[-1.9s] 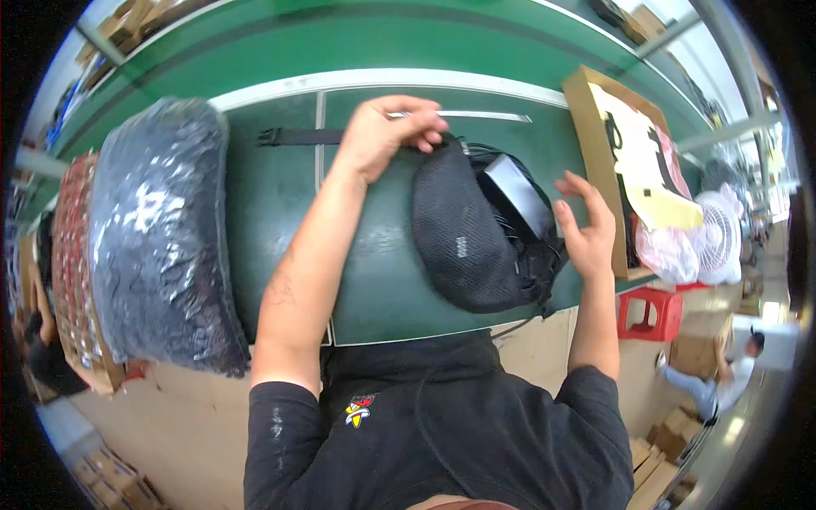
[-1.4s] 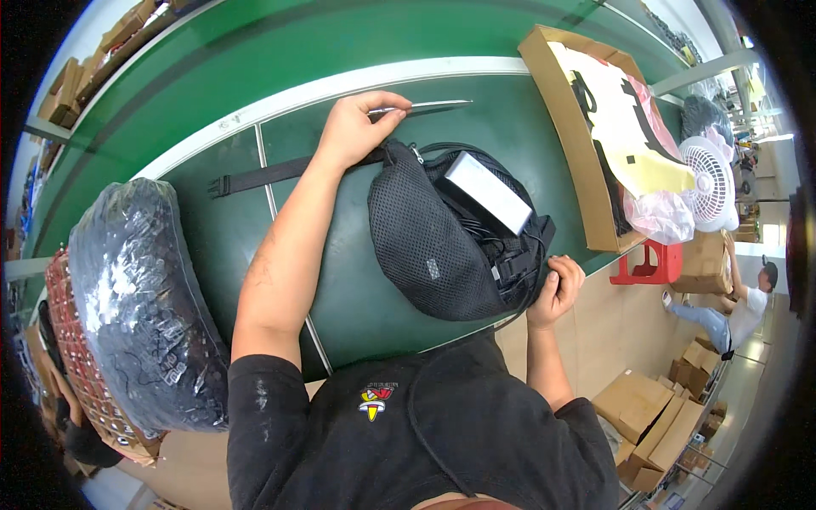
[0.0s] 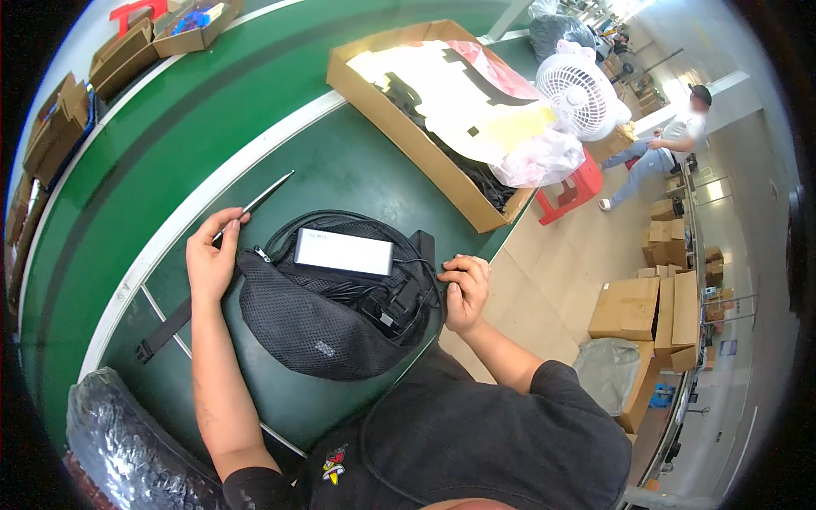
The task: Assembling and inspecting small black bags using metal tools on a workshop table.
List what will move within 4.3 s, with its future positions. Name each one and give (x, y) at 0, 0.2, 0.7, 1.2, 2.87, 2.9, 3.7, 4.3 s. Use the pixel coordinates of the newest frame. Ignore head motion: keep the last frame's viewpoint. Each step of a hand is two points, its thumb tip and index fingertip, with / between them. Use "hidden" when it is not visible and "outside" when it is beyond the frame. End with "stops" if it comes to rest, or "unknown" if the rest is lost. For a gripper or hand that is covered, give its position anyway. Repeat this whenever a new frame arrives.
thin silver metal tool: (255, 203) (255, 203) (256, 204) (257, 207) (258, 210) (258, 210) (260, 180) (262, 167)
left hand: (234, 221)/(239, 212) (235, 221)/(239, 212) (236, 224)/(240, 214) (237, 225)/(242, 217) (237, 230)/(242, 221) (237, 230)/(242, 221) (248, 197)/(253, 188) (246, 191)/(252, 184)
right hand: (450, 282)/(445, 277) (452, 282)/(447, 277) (454, 285)/(448, 280) (456, 286)/(450, 281) (458, 291)/(452, 286) (458, 291)/(452, 286) (425, 145)/(419, 141) (291, 156)/(291, 152)

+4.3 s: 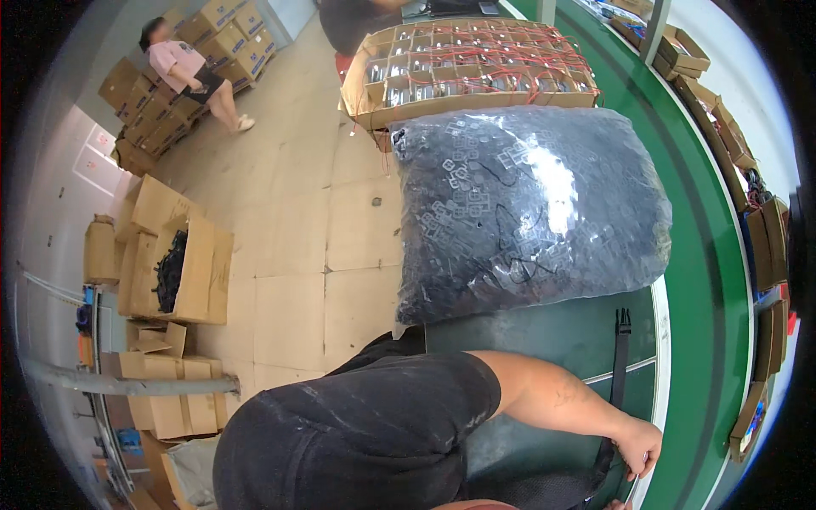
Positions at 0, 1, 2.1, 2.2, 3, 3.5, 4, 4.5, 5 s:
thin silver metal tool: (635, 484) (629, 488) (618, 485) stops
left hand: (634, 473)/(634, 478) (622, 484)/(629, 480) (619, 480)/(623, 479) (619, 478)/(622, 476) (623, 475)/(626, 477) (622, 475)/(624, 479) (624, 472)/(625, 478) (623, 473)/(625, 477) (616, 480)/(619, 483)
right hand: (622, 502)/(624, 501) (619, 507)/(615, 506) (607, 502)/(610, 498) (603, 502)/(608, 498) (606, 497)/(617, 491) (606, 498)/(621, 493) (611, 502)/(624, 503) (611, 502)/(629, 500) (599, 505)/(623, 501)

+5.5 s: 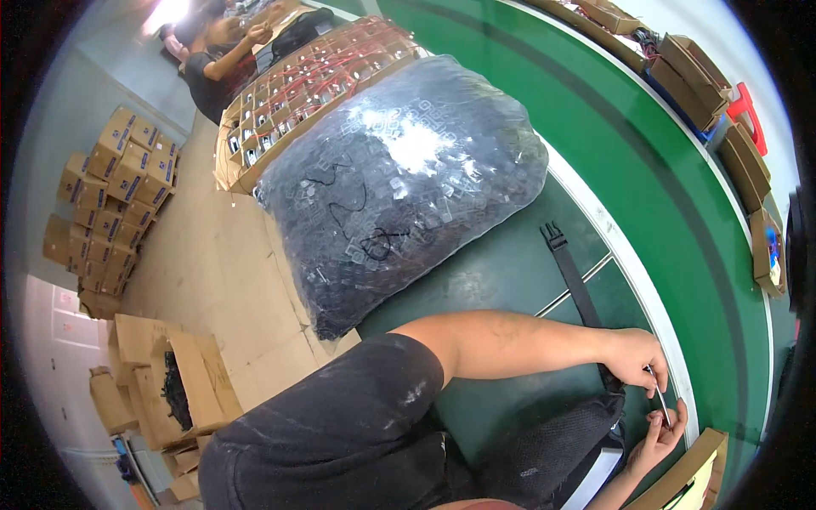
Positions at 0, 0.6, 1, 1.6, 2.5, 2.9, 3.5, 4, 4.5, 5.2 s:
thin silver metal tool: (660, 398) (660, 396) (660, 396) (651, 390) (633, 474) outside (604, 501) outside outside outside
black mesh waist bag: (561, 453) (561, 453) (561, 453) (561, 453) (552, 469) (549, 465) (548, 460) (565, 469) (570, 475) (565, 468)
left hand: (651, 389)/(658, 390) (649, 388)/(657, 390) (650, 387)/(657, 391) (647, 385)/(654, 386) (582, 444)/(602, 428) (611, 426)/(624, 404) (611, 420)/(626, 408) (633, 411)/(637, 404) (601, 443)/(619, 420) (568, 508)/(575, 501)
right hand: (657, 417)/(681, 400) (657, 416)/(679, 399) (656, 416)/(678, 399) (651, 414)/(659, 406) (619, 506)/(623, 498) outside (593, 492)/(595, 493) (604, 508)/outside (609, 506)/outside outside/(597, 509)

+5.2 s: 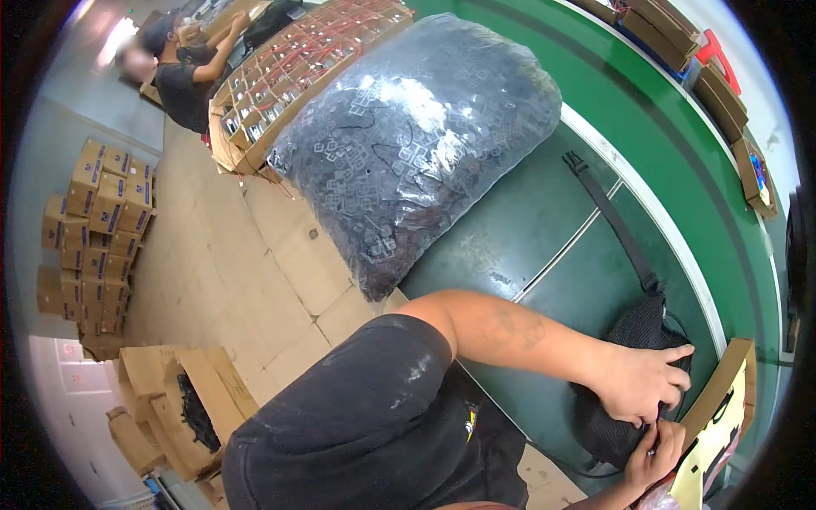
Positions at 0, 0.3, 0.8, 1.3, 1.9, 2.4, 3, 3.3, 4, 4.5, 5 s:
thin silver metal tool: (658, 428) (674, 429) (688, 413) (680, 418) (673, 417) (676, 441) (700, 310) (696, 245) (666, 191) stops
black mesh waist bag: (630, 382) (636, 376) (652, 374) (648, 360) (654, 365) (671, 379) (686, 383) stops
left hand: (638, 426)/(641, 418) (657, 417)/(656, 408) (674, 394)/(671, 390) (676, 390)/(672, 386) (681, 299)/(679, 285) (682, 290)/(681, 279) (673, 217)/(667, 216) (669, 207)/(666, 208) (651, 182)/(651, 182) stops
right hand: (658, 427)/(662, 422) (669, 409)/(675, 404) (682, 403)/(689, 391) (677, 400)/(683, 393) (673, 396)/(680, 393) (683, 420)/(684, 422) (728, 429)/(721, 422) (730, 238)/(704, 218) (710, 206)/(692, 187) stops

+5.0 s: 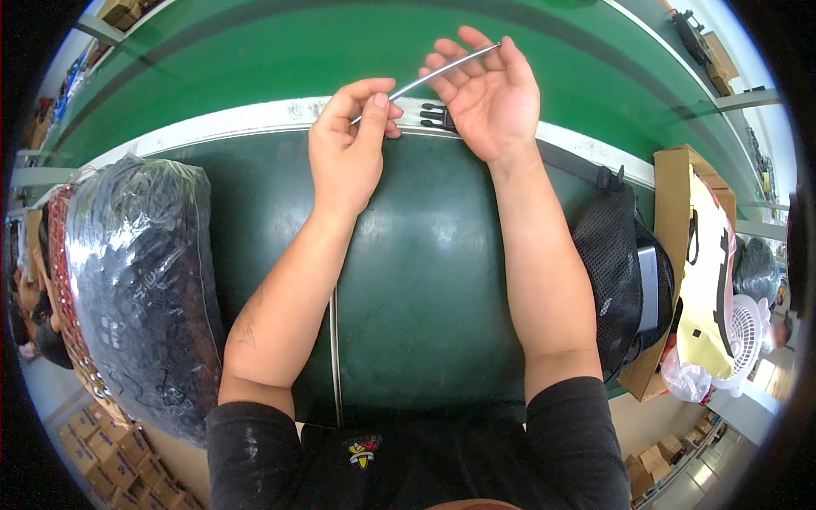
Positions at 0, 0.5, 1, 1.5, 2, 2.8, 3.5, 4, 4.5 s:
thin silver metal tool: (426, 79) (427, 80) (427, 80) (430, 78) (430, 79) (468, 73) stops
left hand: (382, 97)/(390, 85) (390, 101)/(396, 87) (395, 104)/(402, 89) (398, 108)/(408, 91) (397, 107)/(407, 89) (420, 99)/(433, 90) (438, 107)/(436, 105) (439, 107)/(435, 116) (435, 106)/(433, 111)
right hand: (512, 42)/(460, 33) (512, 42)/(459, 34) (511, 42)/(458, 33) (510, 42)/(460, 33) (512, 41)/(466, 33) (526, 45)/(501, 28) (523, 45)/(497, 30) (526, 45)/(503, 31) (526, 45)/(506, 32)

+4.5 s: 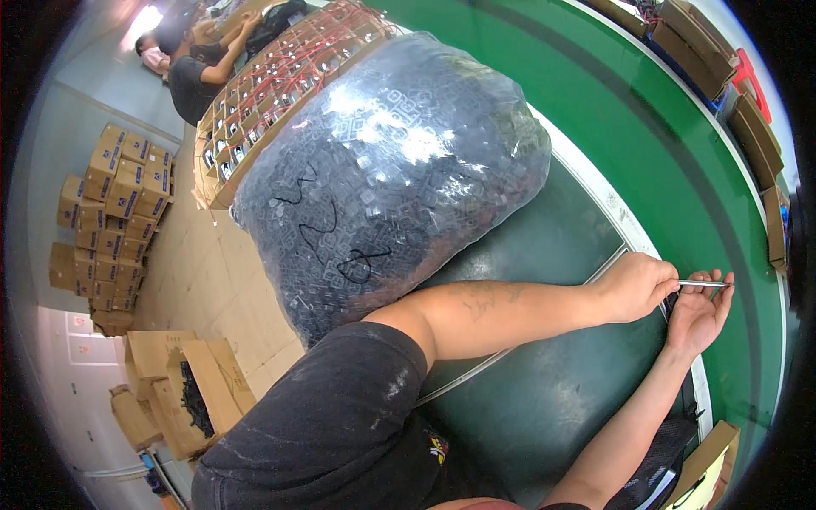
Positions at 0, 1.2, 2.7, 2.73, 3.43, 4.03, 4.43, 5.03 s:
thin silver metal tool: (699, 283) (686, 277) (682, 276) (681, 276) (688, 276) (690, 275) (688, 276) (683, 264)
left hand: (673, 285)/(666, 285) (666, 280)/(663, 273) (666, 280)/(667, 270) (666, 280)/(668, 270) (668, 281)/(673, 272) (672, 280)/(681, 268) (671, 284)/(681, 269) (660, 273)/(669, 257)
right hand: (728, 291)/(726, 273) (730, 291)/(719, 269) (728, 289)/(720, 271) (727, 288)/(720, 271) (727, 285)/(714, 266) (723, 281)/(704, 262) (723, 281)/(705, 262) (714, 270)/(697, 254)

